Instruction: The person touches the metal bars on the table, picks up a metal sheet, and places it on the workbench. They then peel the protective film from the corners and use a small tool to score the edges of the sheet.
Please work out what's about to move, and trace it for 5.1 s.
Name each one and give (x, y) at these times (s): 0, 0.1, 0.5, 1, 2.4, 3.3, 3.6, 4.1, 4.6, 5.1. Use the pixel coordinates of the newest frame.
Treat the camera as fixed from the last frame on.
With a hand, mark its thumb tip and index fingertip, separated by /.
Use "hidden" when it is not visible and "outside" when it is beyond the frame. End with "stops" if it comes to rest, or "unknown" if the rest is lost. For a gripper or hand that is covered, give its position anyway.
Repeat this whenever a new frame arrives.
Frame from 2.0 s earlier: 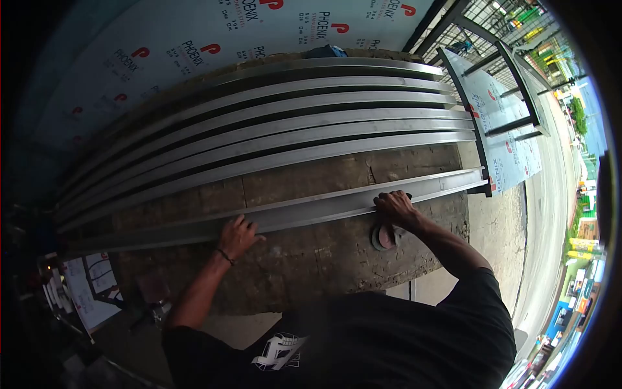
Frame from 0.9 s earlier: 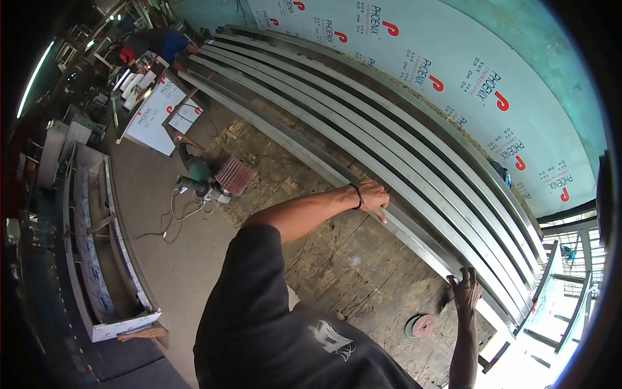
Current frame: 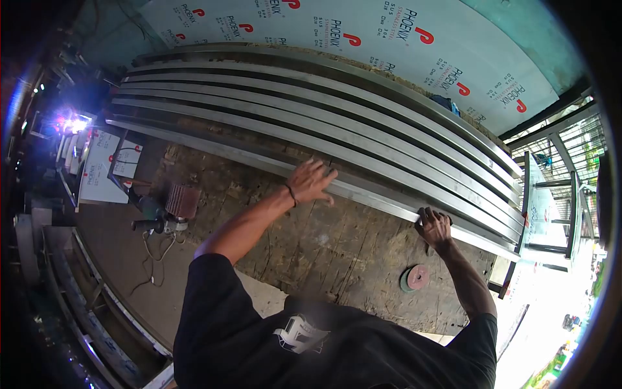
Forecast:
long steel square tube: (345, 188) (341, 187) (337, 180) (346, 177) (348, 174) (352, 172) (373, 178) stops
gray rag: (427, 242) (427, 242) (427, 242) hidden hidden (447, 254) (452, 249) stops
stack of sanding discs: (416, 278) (416, 278) (416, 278) (416, 278) (416, 278) (416, 278) (416, 278) (415, 281) (439, 259) (458, 248)
left hand: (331, 193)/(331, 171) (327, 188)/(331, 170) (321, 186)/(330, 168) (323, 182)/(330, 160) (241, 124)/(238, 130) (252, 137)/(259, 148) (289, 162)/(293, 183) (333, 265)/(330, 262) (304, 280)/(302, 279) (269, 295)/(268, 303)
right hand: (419, 220)/(422, 208) (420, 220)/(423, 210) (419, 216)/(421, 207) (420, 213)/(423, 195) (423, 209)/(430, 191) (460, 227)/(464, 226) (475, 238)/(474, 241) (409, 288)/(426, 269) (440, 260)/(447, 252) (458, 245)/(470, 239)

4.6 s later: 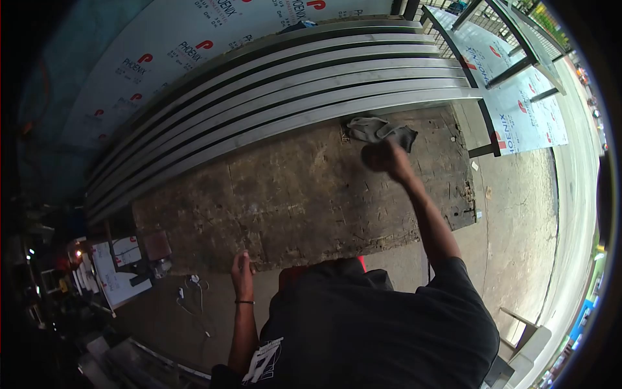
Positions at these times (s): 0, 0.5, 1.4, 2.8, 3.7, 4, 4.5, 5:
stack of sanding discs: (375, 157) (405, 133) (420, 142) stops
green drum sander: (155, 264) (155, 264) (155, 264) (142, 262) (132, 236) (133, 236) (136, 235) (142, 235)
left hand: (244, 251)/(250, 251) (233, 279)/(239, 287) (260, 324)/(262, 326) (125, 258)/(127, 263) (117, 228)/(120, 233) (119, 229)/(120, 234) (131, 239)/(126, 235) (178, 278)/(183, 275)
right hand: (373, 156)/(377, 144) (401, 131)/(412, 118) (387, 308)/(394, 307) (245, 297)/(244, 298) (253, 310)/(259, 311) (251, 304)/(258, 304) (269, 318)/(275, 319) (286, 329)/(292, 329)

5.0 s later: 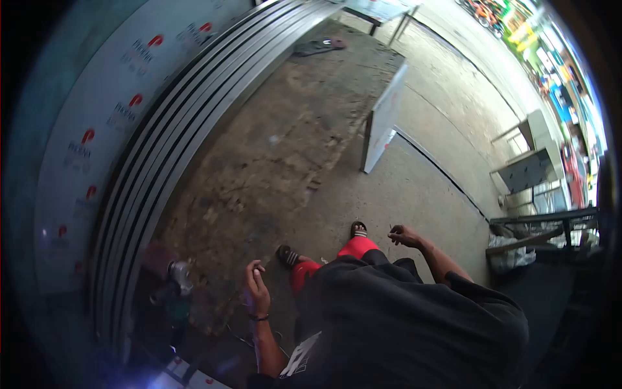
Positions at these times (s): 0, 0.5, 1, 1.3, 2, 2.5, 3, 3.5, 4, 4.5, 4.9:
bent steel sheet with printed film: (385, 117) (385, 117) (385, 117) (385, 117) (393, 124) (397, 136) (416, 179) (450, 256) (476, 276) (389, 214) (345, 166)
left hand: (255, 267)/(258, 260) (356, 216)/(353, 217) (362, 179)/(356, 188) (368, 205)/(368, 215) (481, 210)/(485, 209) (478, 222)/(481, 220) (454, 262)/(457, 254) (430, 286)/(426, 277) (422, 294)/(410, 292) (410, 295)/(394, 293) (368, 335)/(350, 333)
right hand: (388, 233)/(390, 233) (430, 216)/(429, 219) (420, 131)/(420, 130) (396, 106)/(391, 96) (398, 116)/(386, 108) (416, 131)/(405, 125) (452, 175)/(448, 166) (505, 238)/(497, 236) (539, 250)/(543, 262) (542, 208)/(535, 208) (452, 19)/(411, 1)

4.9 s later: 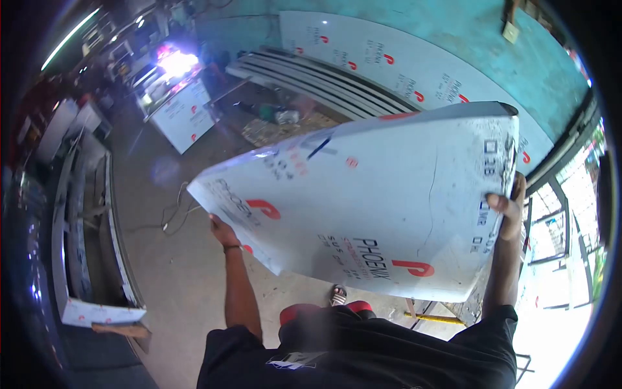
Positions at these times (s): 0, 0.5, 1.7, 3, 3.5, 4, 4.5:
bent steel sheet with printed film: (355, 204) (370, 186) (359, 205) (357, 210) (364, 213) (370, 218) (369, 223)
left hand: (209, 211)/(215, 208) (279, 100)/(275, 108) (302, 123)/(293, 129) (302, 128)/(291, 136) (306, 124)/(300, 131) (374, 277)/(371, 278) (413, 301)/(412, 297)
right hand: (490, 191)/(487, 165) (480, 206)/(470, 206) (454, 222)/(444, 224) (451, 211)/(456, 234) (442, 222)/(454, 229) (434, 230)/(455, 225) (428, 246)/(448, 237)

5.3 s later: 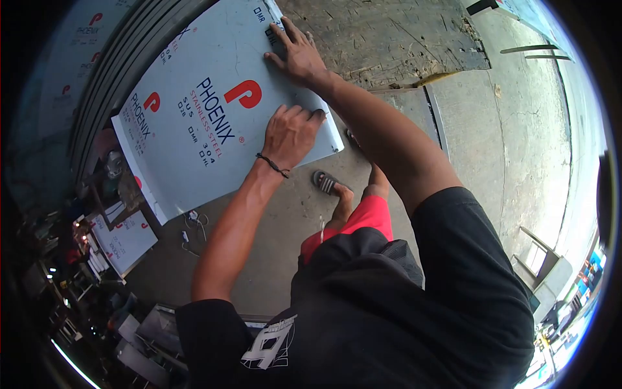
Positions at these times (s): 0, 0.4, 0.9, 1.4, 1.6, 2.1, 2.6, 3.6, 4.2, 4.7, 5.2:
bent steel sheet with printed film: (206, 109) (206, 109) (206, 109) (206, 109) (206, 109) (206, 109) (206, 109) (206, 109) (210, 96) stops
left hand: (314, 118)/(316, 117) (319, 117)/(317, 117) (312, 115)/(313, 114) (310, 116)/(313, 116) (309, 121)/(310, 122) (296, 167)/(293, 167) (310, 119)/(304, 122) (310, 110)/(300, 114) (341, 104)/(335, 105) (334, 104)/(322, 100) (341, 106)/(330, 101)

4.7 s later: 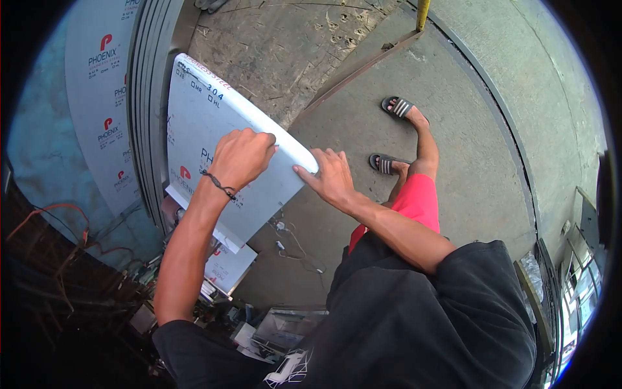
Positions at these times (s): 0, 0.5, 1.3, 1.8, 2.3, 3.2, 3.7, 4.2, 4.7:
bent steel sheet with printed film: (212, 159) (214, 159) (214, 160) (219, 168) (218, 168) (218, 168) (220, 169) stops
left hand: (273, 143)/(263, 145) (289, 134)/(279, 135) (282, 135)/(281, 137) (269, 183)/(265, 188) (271, 162)/(268, 166) (272, 164)/(268, 167) (276, 182)/(273, 181) (297, 205)/(296, 205) (285, 203)/(287, 197)

